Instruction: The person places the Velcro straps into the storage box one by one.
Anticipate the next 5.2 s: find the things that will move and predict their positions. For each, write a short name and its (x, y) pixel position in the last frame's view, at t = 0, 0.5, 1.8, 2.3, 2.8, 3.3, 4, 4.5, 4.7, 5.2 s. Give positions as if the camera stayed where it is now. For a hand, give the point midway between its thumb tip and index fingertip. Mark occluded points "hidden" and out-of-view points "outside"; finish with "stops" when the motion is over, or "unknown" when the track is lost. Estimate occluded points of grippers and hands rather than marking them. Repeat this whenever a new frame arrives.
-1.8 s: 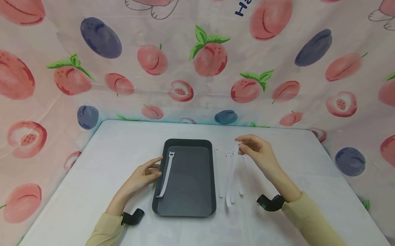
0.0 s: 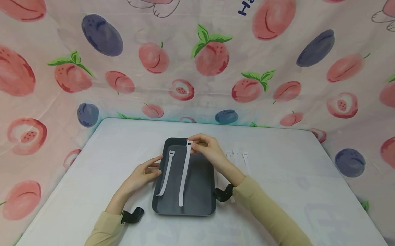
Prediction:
white Velcro strap: (185, 173) (178, 176) (175, 172) stops
right hand: (191, 143) (184, 146) (180, 148) (181, 150) (181, 152) (181, 151) (183, 151) (184, 155) (185, 155) (193, 158)

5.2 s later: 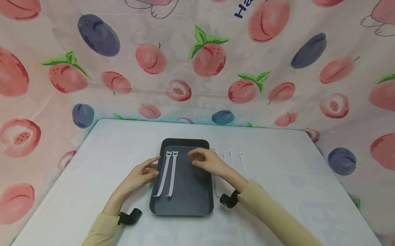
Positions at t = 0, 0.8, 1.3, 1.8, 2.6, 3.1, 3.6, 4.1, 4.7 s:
right hand: (191, 158) (213, 160) (232, 160) (241, 160) (248, 156) (249, 155) (248, 154) (246, 152) (245, 151)

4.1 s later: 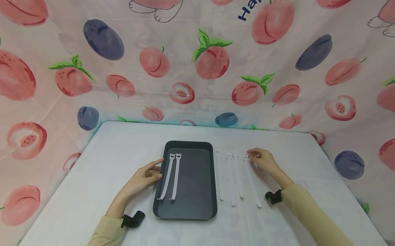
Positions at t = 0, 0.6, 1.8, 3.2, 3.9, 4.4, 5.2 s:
white Velcro strap: (252, 181) (252, 181) (252, 180) (259, 180) (260, 180) (261, 181) (265, 181)
right hand: (250, 154) (249, 154) (248, 153) (256, 151) stops

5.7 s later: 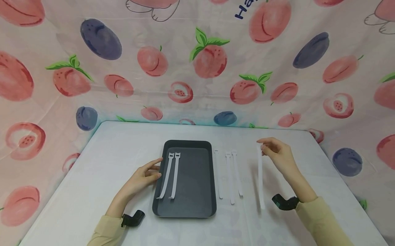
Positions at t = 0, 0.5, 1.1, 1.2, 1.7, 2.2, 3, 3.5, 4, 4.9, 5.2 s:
white Velcro strap: (260, 176) (255, 175) (242, 174) (240, 174) (229, 174) (217, 174) (203, 172) (197, 170) (190, 170) (183, 173) (182, 174)
right hand: (260, 144) (256, 142) (246, 141) (245, 141) (233, 140) (221, 139) (206, 137) (200, 136) (194, 138) (187, 144) (186, 146)

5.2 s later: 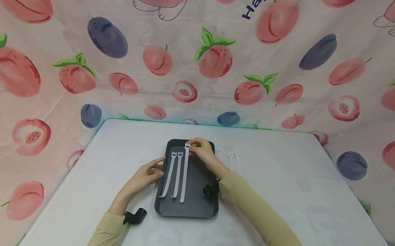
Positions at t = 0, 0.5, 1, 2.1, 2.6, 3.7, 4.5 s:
right hand: (189, 145) (189, 148) (188, 151) (188, 153) (188, 153) (192, 154) (201, 155)

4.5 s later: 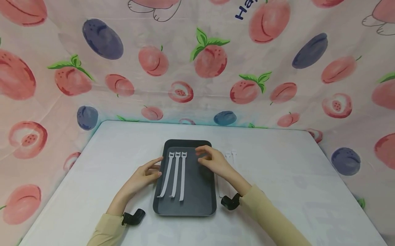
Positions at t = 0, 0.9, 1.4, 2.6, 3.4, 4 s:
right hand: (198, 154) (213, 157) (220, 158) (238, 157) (243, 155) (242, 151)

